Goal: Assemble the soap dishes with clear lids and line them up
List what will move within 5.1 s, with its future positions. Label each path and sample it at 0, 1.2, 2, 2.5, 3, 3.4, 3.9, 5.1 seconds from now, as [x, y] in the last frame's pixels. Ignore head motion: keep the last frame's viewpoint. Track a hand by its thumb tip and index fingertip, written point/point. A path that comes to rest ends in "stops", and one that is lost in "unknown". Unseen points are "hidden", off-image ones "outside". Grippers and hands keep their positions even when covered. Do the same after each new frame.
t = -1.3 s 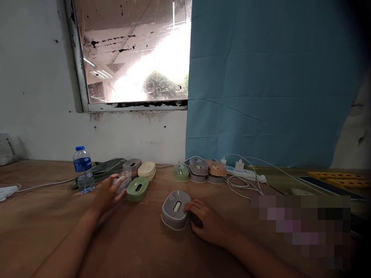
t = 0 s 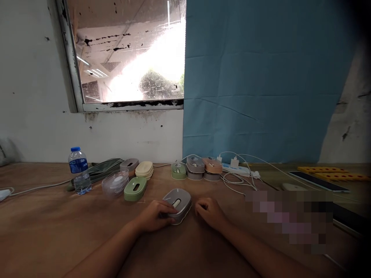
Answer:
gray soap dish cover with clear lid: [177, 205] [178, 199] [179, 200] [179, 200] [179, 200] [185, 200] [184, 193] [174, 179]
left hand: [175, 223]/[181, 212] [178, 206]/[178, 198] [193, 220]/[187, 210] unknown
right hand: [197, 205]/[198, 217] [199, 204]/[193, 210] [189, 198]/[190, 210] [170, 160]/[169, 168] [173, 157]/[172, 159] [199, 187]/[199, 184] [193, 191]/[191, 181] [194, 195]/[192, 183]

